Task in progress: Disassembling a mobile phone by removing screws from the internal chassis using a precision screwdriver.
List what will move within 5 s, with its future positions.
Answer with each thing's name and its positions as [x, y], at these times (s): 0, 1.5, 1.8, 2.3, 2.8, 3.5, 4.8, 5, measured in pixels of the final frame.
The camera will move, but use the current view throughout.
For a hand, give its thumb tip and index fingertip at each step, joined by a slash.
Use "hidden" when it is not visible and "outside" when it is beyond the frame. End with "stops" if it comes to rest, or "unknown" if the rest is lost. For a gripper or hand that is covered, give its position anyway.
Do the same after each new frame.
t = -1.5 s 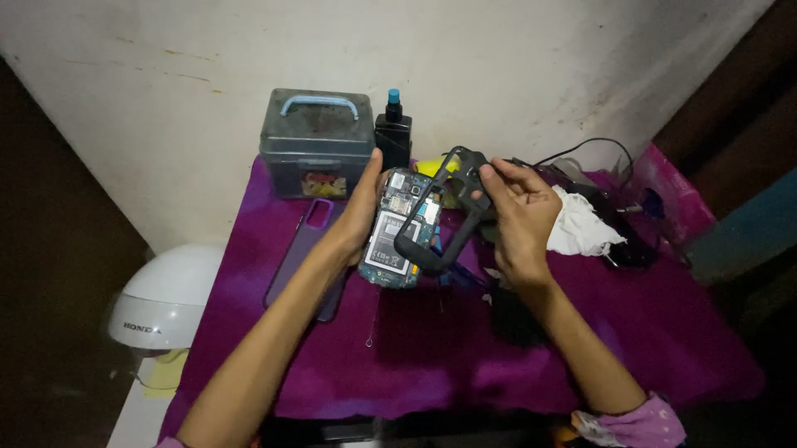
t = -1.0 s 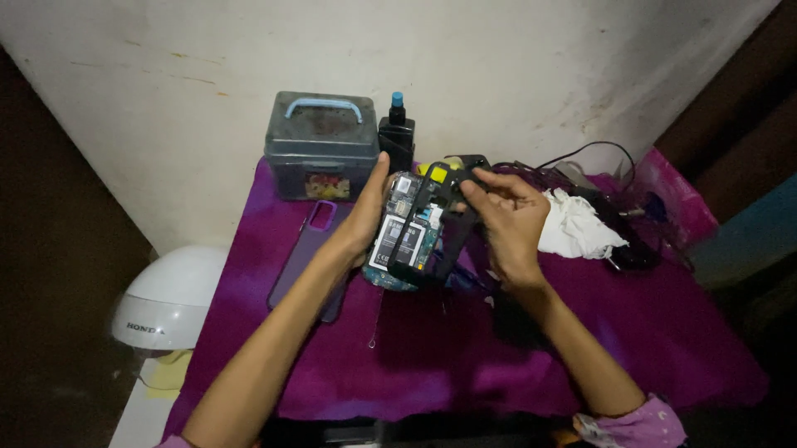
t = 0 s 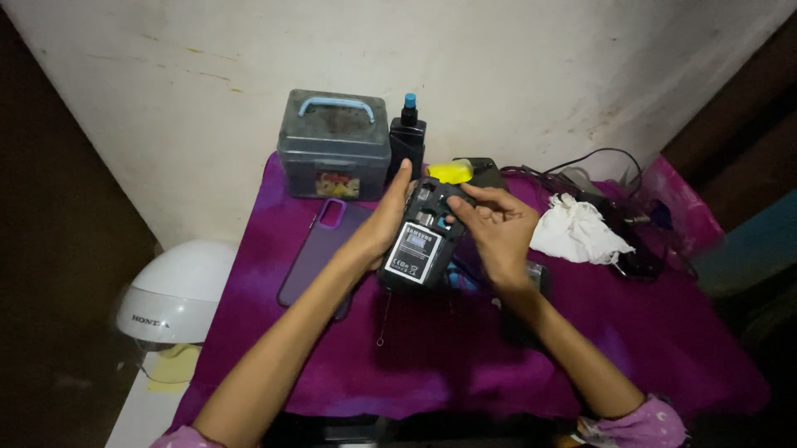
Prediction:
opened Samsung phone with exposed battery: [421, 236] [423, 237] [425, 234] [435, 231] [430, 227] [442, 220] stops
black plastic phone chassis frame: [425, 235] [425, 236] [426, 232] [436, 229] [431, 225] [444, 219] stops
left hand: [412, 164]/[445, 191] [434, 180]/[455, 204] [435, 179]/[451, 199] [465, 246]/[451, 230] [462, 246]/[452, 220] [455, 258]/[451, 215] [450, 191]/[434, 223] [472, 234]/[441, 225]
right hand: [442, 197]/[459, 183] [444, 199]/[458, 187] [440, 195]/[454, 181] [458, 185]/[471, 174] [465, 205]/[472, 179] [479, 188]/[478, 177] [487, 187]/[483, 190] [487, 188]/[486, 195]

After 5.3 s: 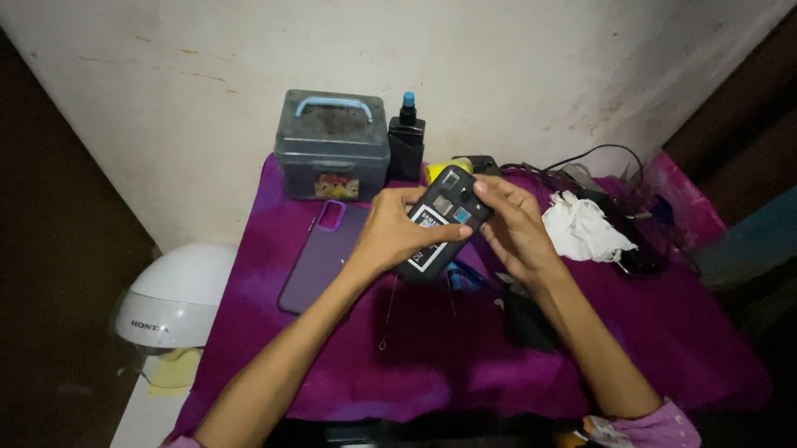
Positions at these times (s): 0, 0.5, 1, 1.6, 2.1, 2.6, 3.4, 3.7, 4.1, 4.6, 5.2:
opened Samsung phone with exposed battery: [441, 223] [434, 222] [436, 220] [437, 224] [435, 227] [432, 230] [420, 229] [419, 234] [422, 240] [422, 240] [430, 252]
black plastic phone chassis frame: [442, 221] [436, 220] [438, 219] [438, 223] [436, 226] [434, 229] [421, 227] [421, 233] [423, 239] [423, 239] [431, 251]
blue precision screwdriver: [453, 274] [453, 274] [453, 274] [453, 274] [453, 274] [453, 274] [453, 274] [453, 274] [456, 270] [474, 235] [580, 192]
left hand: [461, 240]/[443, 223] [456, 232]/[433, 220] [466, 218]/[448, 227] [459, 218]/[444, 225] [458, 228]/[438, 238] [457, 226]/[439, 237] [439, 213]/[417, 231] [443, 221]/[419, 239] [446, 229]/[425, 245] [448, 228]/[430, 245] [450, 237]/[434, 250]
right hand: [476, 183]/[466, 181] [477, 184]/[464, 183] [481, 191]/[473, 182] [490, 192]/[475, 188] [478, 193]/[475, 193] [466, 189]/[465, 192] [499, 171]/[479, 195] [447, 246]/[464, 260] [453, 235]/[468, 247] [468, 203]/[468, 210] [556, 194]/[555, 182]

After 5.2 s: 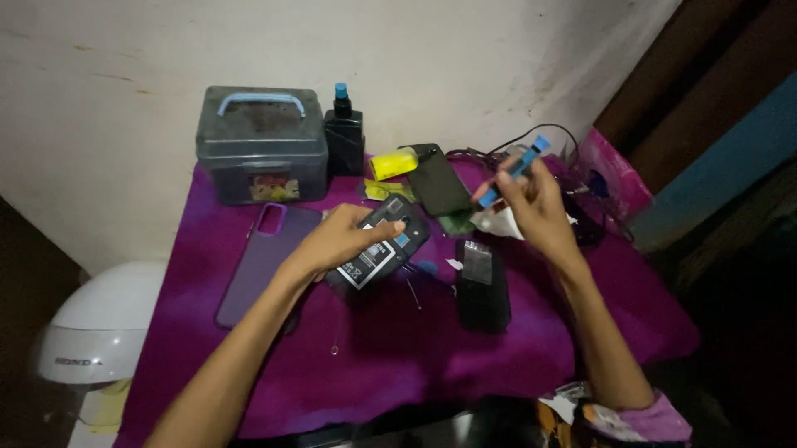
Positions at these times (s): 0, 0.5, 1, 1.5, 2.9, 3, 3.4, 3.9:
opened Samsung phone with exposed battery: [377, 246] [385, 262] [386, 261] [387, 258] [380, 274] [378, 274] [381, 274] [371, 275]
black plastic phone chassis frame: [379, 245] [387, 261] [388, 260] [388, 257] [381, 272] [380, 273] [382, 272] [373, 274]
blue precision screwdriver: [512, 174] [544, 239] [528, 247] [526, 247] [531, 240] [532, 239] [535, 238] [549, 234]
left hand: [396, 230]/[383, 244] [405, 243]/[388, 259] [409, 241]/[392, 259] [408, 243]/[390, 259] [408, 262]/[380, 261] [402, 258]/[369, 256] [400, 259]/[372, 222] [460, 294]/[454, 272]
right hand: [495, 176]/[494, 164] [531, 237]/[533, 231] [512, 247]/[516, 241] [510, 248]/[513, 242] [521, 238]/[522, 232] [522, 238]/[524, 231] [523, 236]/[524, 229] [540, 230]/[539, 225]

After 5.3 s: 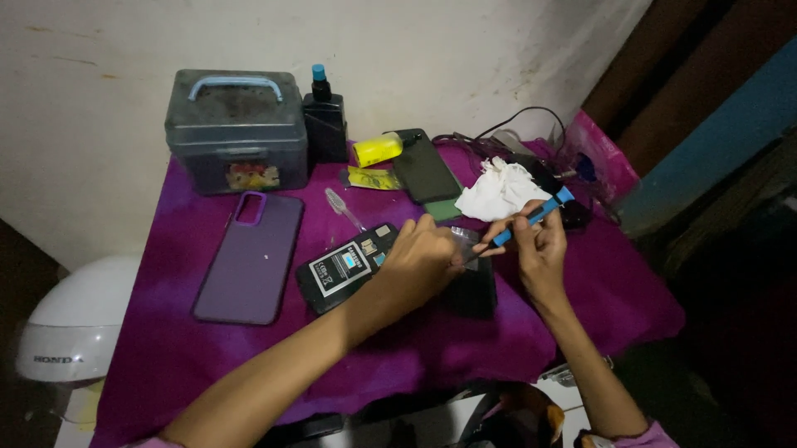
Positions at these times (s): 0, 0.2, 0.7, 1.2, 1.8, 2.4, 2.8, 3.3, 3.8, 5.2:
blue precision screwdriver: [529, 219] [530, 219] [531, 220] [549, 216] [553, 216] [552, 239] [549, 240] [551, 247] [547, 249] [540, 253]
left hand: [470, 246]/[450, 253] [462, 241]/[448, 254] [457, 269]/[444, 251] [487, 249]/[460, 247] [483, 236]/[463, 246] [458, 248]/[450, 246] [458, 243]/[449, 242] [481, 243]/[452, 238] [470, 236]/[451, 236] [453, 256]/[447, 250]
right hand: [520, 216]/[520, 210] [521, 216]/[521, 211] [526, 216]/[525, 210] [549, 211]/[546, 206] [555, 211]/[551, 205] [514, 220]/[531, 227] [522, 231]/[539, 229] [514, 240]/[537, 235] [525, 246]/[538, 241] [510, 247]/[522, 246]

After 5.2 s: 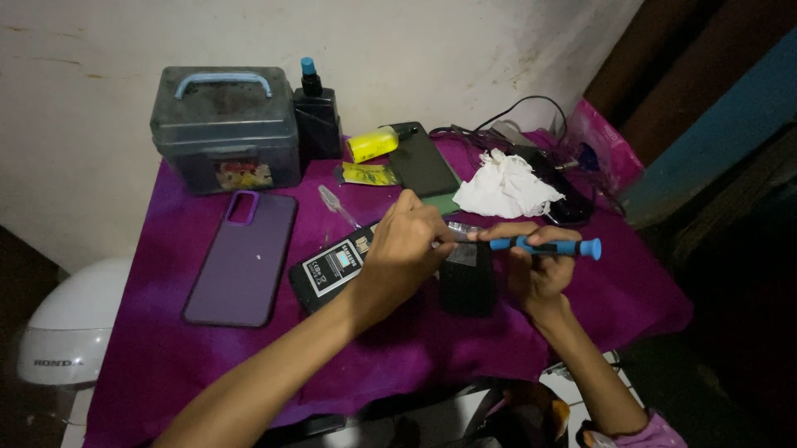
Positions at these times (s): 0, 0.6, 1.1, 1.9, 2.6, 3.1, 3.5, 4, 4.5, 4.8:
blue precision screwdriver: [539, 246] [554, 226] [531, 205] [508, 184] [444, 170] [449, 178] [439, 190] [442, 191] [439, 193] [438, 198]
left hand: [450, 251]/[443, 245] [379, 222]/[361, 196] [395, 283]/[380, 231] [397, 265]/[396, 241] [382, 263]/[373, 244] [385, 250]/[372, 245] stops
right hand: [507, 241]/[520, 240] [532, 220]/[546, 217] [502, 198]/[512, 198] [495, 182]/[503, 173] [427, 169]/[436, 166] [427, 175]/[435, 168] [411, 189]/[423, 183] [415, 194]/[424, 190] [412, 194]/[422, 191] [410, 201]/[415, 198]

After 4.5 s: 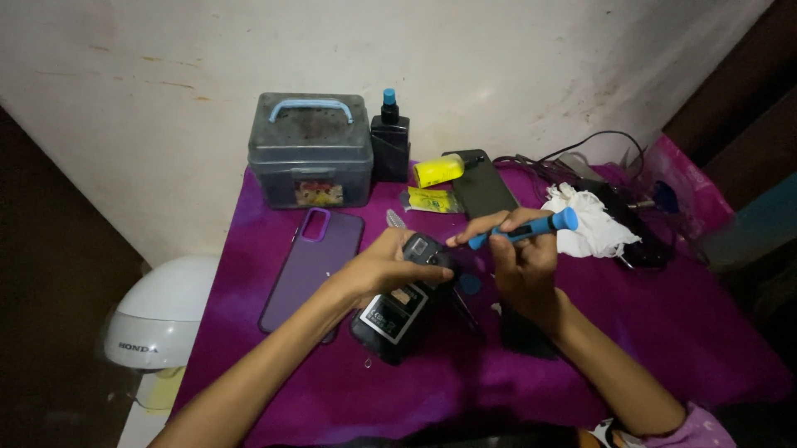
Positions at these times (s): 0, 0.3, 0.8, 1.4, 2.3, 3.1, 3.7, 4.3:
opened Samsung phone with exposed battery: [403, 299] [402, 298] [384, 308] [389, 316] [382, 306] stops
black plastic phone chassis frame: [405, 297] [403, 296] [385, 307] [391, 314] [383, 305] stops
blue precision screwdriver: [518, 231] [515, 236] [482, 229] [454, 228] [431, 212] [434, 213] [437, 212] [430, 212]
left hand: [451, 277]/[441, 271] [449, 278]/[439, 272] [434, 292]/[421, 286] [432, 295]/[411, 253] [443, 226]/[430, 189] [444, 230]/[429, 206] [444, 234]/[431, 213] [434, 237]/[430, 225]
right hand: [491, 231]/[499, 228] [486, 237]/[489, 233] [458, 239]/[465, 228] [425, 250]/[435, 233] [406, 217]/[415, 213] [426, 205]/[445, 183] [421, 212]/[440, 144] [411, 229]/[423, 195]

